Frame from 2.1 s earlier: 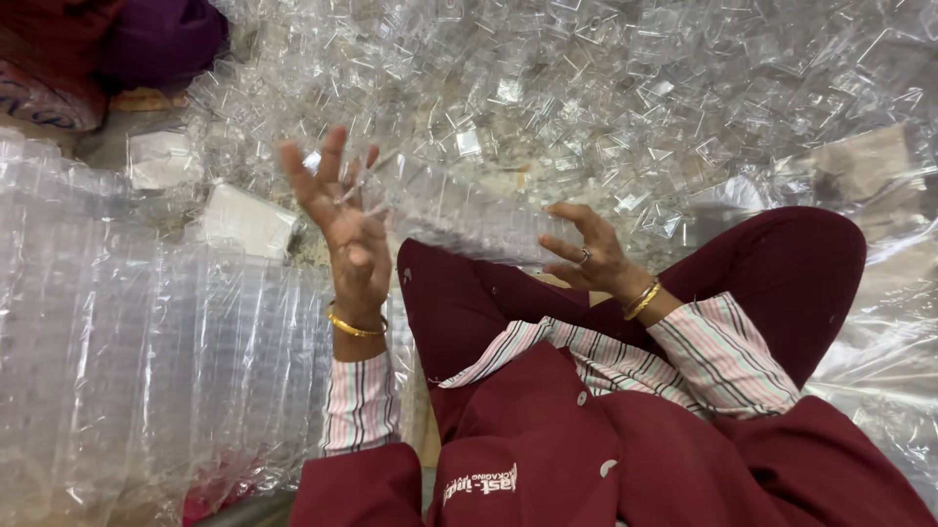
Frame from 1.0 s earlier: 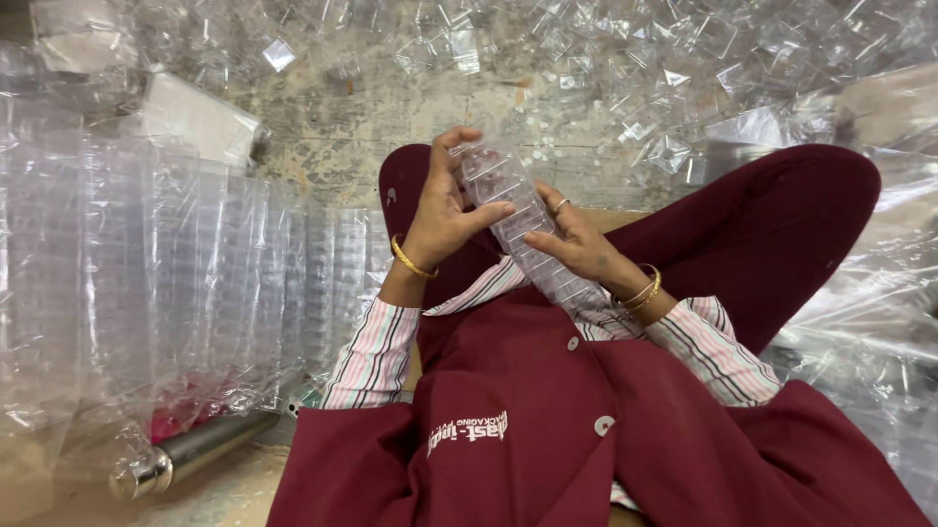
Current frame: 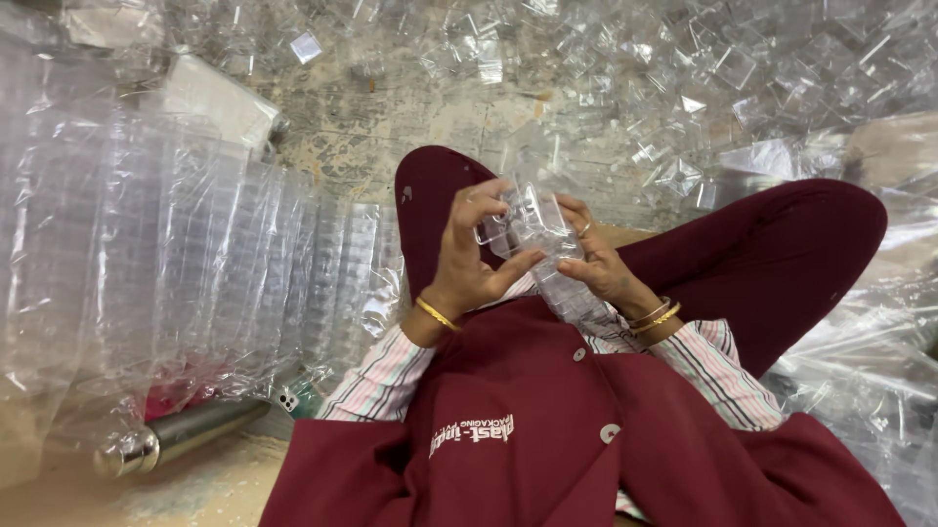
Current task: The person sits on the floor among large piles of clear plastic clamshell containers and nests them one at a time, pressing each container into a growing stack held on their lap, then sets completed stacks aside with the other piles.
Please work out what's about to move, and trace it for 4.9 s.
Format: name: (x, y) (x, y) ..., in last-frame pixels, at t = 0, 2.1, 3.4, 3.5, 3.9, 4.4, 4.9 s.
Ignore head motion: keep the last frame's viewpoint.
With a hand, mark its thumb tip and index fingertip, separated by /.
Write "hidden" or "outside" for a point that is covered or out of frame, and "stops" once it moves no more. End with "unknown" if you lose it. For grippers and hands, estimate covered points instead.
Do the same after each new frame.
long stack of clear plastic containers: (551, 252) (588, 245) (576, 308) (572, 311) (565, 325) (569, 291) (537, 258)
clear plastic container: hidden hidden hidden hidden (414, 80) (536, 198) hidden
left hand: (538, 252)/(496, 204) (274, 99)/(251, 67) (448, 95)/(447, 80) (450, 102)/(438, 71) (448, 87)/(395, 62) (548, 258)/(525, 148) (535, 260)/(506, 198)
right hand: (559, 268)/(540, 214) (601, 266)/(581, 217) (599, 345)/(582, 274) (596, 347)/(577, 275) (587, 363)/(567, 287) (593, 346)/(585, 291) (564, 313)/(568, 248)

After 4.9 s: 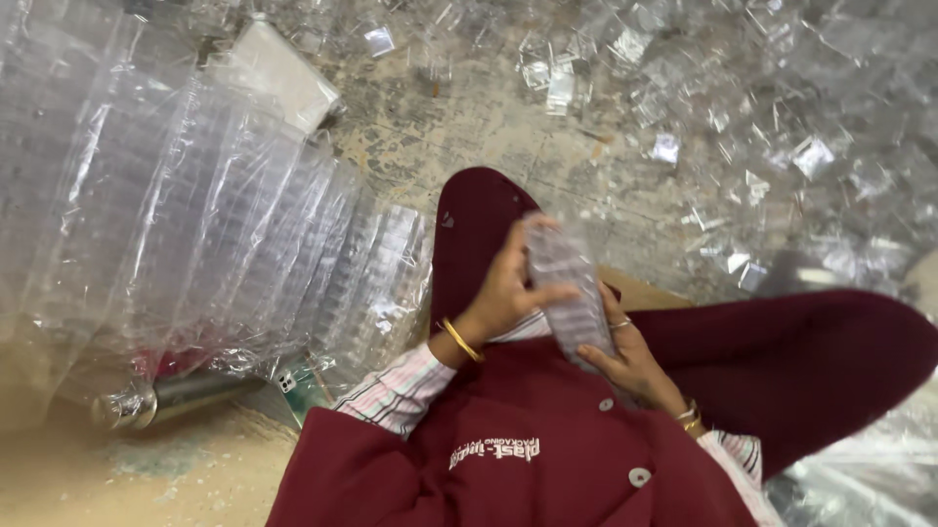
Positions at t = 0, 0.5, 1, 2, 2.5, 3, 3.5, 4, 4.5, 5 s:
long stack of clear plastic containers: (569, 290) (532, 275) (516, 252) (553, 263) (615, 272) (619, 315) (537, 316) (503, 286) (515, 282) (532, 280)
clear plastic bag: hidden hidden hidden hidden hidden hidden outside outside (932, 277) (932, 296)
left hand: (571, 295)/(554, 227) (512, 262)/(520, 235) (473, 218)/(489, 197) (543, 285)/(544, 203) (506, 286)/(501, 213) (585, 321)/(583, 269) (555, 322)/(556, 284) (538, 316)/(538, 283) (540, 316)/(541, 286) (550, 309)/(550, 281)
right hand: (581, 348)/(599, 285) (562, 336)/(582, 278) (571, 328)/(584, 283) (585, 325)/(610, 271) (689, 296)/(689, 260) (627, 364)/(586, 360) (881, 255)/(908, 229) (886, 292)/(890, 290) outside (892, 282)/(901, 283)

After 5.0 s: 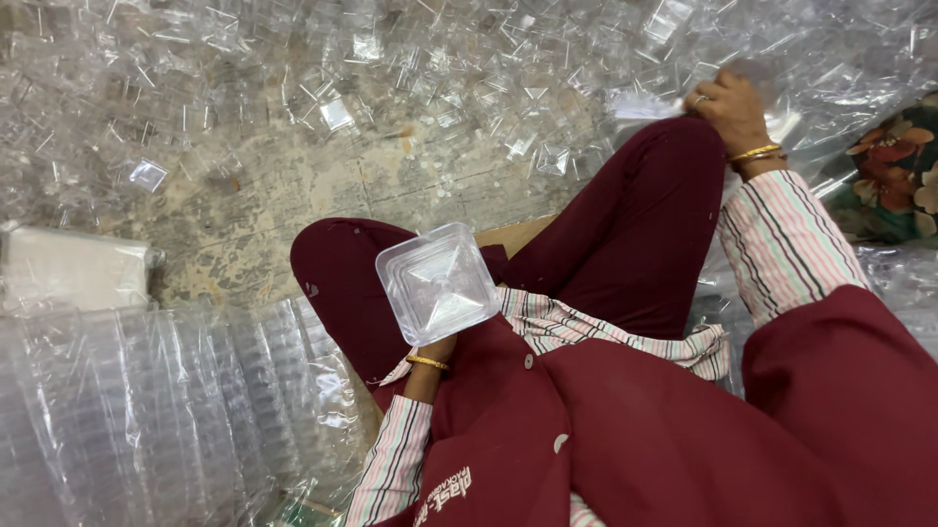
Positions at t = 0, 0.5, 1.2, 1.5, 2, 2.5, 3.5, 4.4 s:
long stack of clear plastic containers: (437, 285) (433, 270) (435, 263) (441, 263) (450, 262) (376, 303) (333, 297) (496, 237)
clear plastic bag: (703, 102) (715, 77) (766, 82) (790, 85) (808, 101) (653, 171) (601, 158) (659, 164)
left hand: (467, 298)/(453, 275) (475, 307)/(466, 292) (481, 306)/(474, 290) (479, 304)/(473, 289) (505, 326)/(503, 304) (497, 310)/(480, 269) (441, 323)/(420, 275) (432, 323)/(397, 271)
right hand: (675, 109)/(680, 106) (728, 81)/(728, 83) (768, 47)/(772, 27) (846, 36)/(841, 13) (732, 136)/(757, 105) (606, 189)/(623, 190) (564, 211)/(520, 145) (584, 196)/(553, 105)

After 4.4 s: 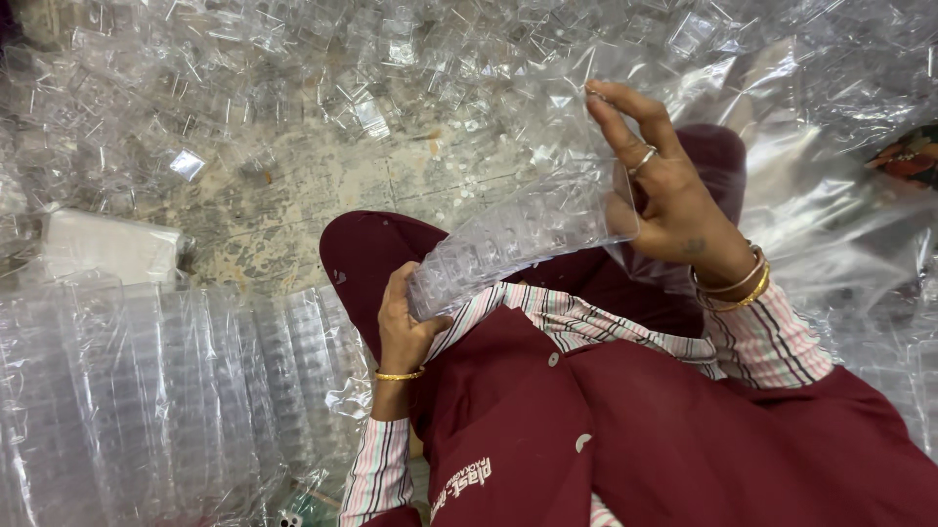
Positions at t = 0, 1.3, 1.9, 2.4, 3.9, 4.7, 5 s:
long stack of clear plastic containers: (520, 237) (472, 255) (447, 257) (441, 237) (527, 243) (545, 267) (524, 246)
clear plastic bag: (689, 168) (634, 179) (540, 141) (495, 165) (575, 255) (610, 264) (589, 262)
left hand: (450, 322)/(419, 269) (444, 328)/(430, 289) (436, 314)/(413, 283) (419, 306)/(394, 280) (531, 361)/(551, 331) (605, 187)/(627, 173) (535, 163)/(551, 154)
right hand: (611, 199)/(588, 106) (494, 283)/(427, 241) (475, 265)/(406, 220) (459, 290)/(397, 247) (473, 286)/(457, 263) (507, 319)/(499, 312) (493, 317)/(484, 309)

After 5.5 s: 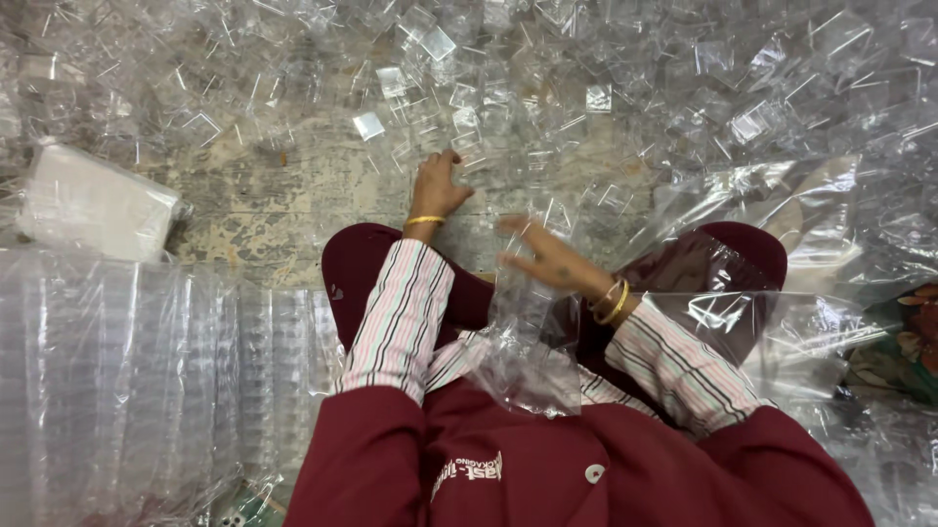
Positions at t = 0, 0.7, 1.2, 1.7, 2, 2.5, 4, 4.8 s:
short stack of clear plastic containers: hidden (545, 181) (514, 189) (532, 182) (536, 184) (507, 199) (507, 199) (506, 182)
clear plastic container: hidden hidden hidden (432, 145) (441, 147) (477, 177) hidden hidden
left hand: (467, 190)/(464, 159) (493, 158)/(490, 144) (481, 164)/(477, 160) (479, 178)/(459, 139) (433, 128)/(454, 127) (468, 145)/(484, 157) (471, 154)/(470, 128) (442, 156)/(429, 124)
right hand: (501, 262)/(501, 230) (529, 203)/(542, 173) (526, 206)/(534, 171) (544, 198)/(541, 164) (529, 210)/(533, 162) (526, 224)/(527, 168) (507, 210)/(515, 177) (509, 202)/(520, 168)

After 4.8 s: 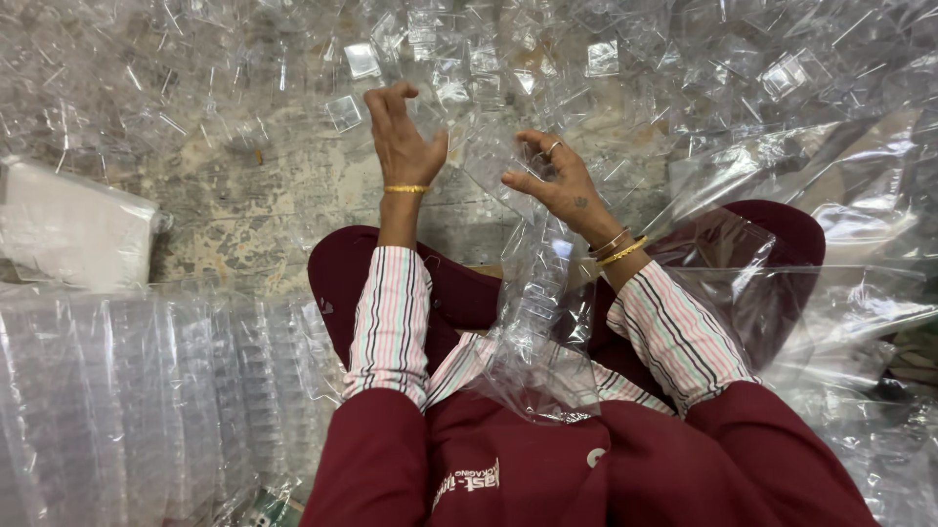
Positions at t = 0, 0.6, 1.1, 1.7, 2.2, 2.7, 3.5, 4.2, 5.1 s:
short stack of clear plastic containers: (501, 161) (504, 178) (483, 163) (403, 136) (315, 155) (328, 159) stops
clear plastic container: hidden hidden hidden hidden (412, 109) (412, 109) (407, 115) (451, 138) (501, 173)
clear plastic container: hidden hidden hidden hidden hidden hidden (566, 115) (590, 127) (527, 166)
left hand: (431, 132)/(413, 98) (444, 178)/(486, 150) (474, 182)/(419, 122) (431, 148)/(376, 134) (348, 138)/(293, 175) (444, 154)/(400, 135) (434, 142)/(396, 110) (441, 133)/(443, 126) (489, 173)/(476, 159)
right hand: (506, 180)/(517, 140) (518, 192)/(526, 167) (510, 196)/(513, 143) (507, 186)/(500, 134) (507, 172)/(493, 138) (548, 146)/(570, 93) (554, 147)/(570, 91) (581, 151)/(586, 127) (544, 159)/(531, 154)

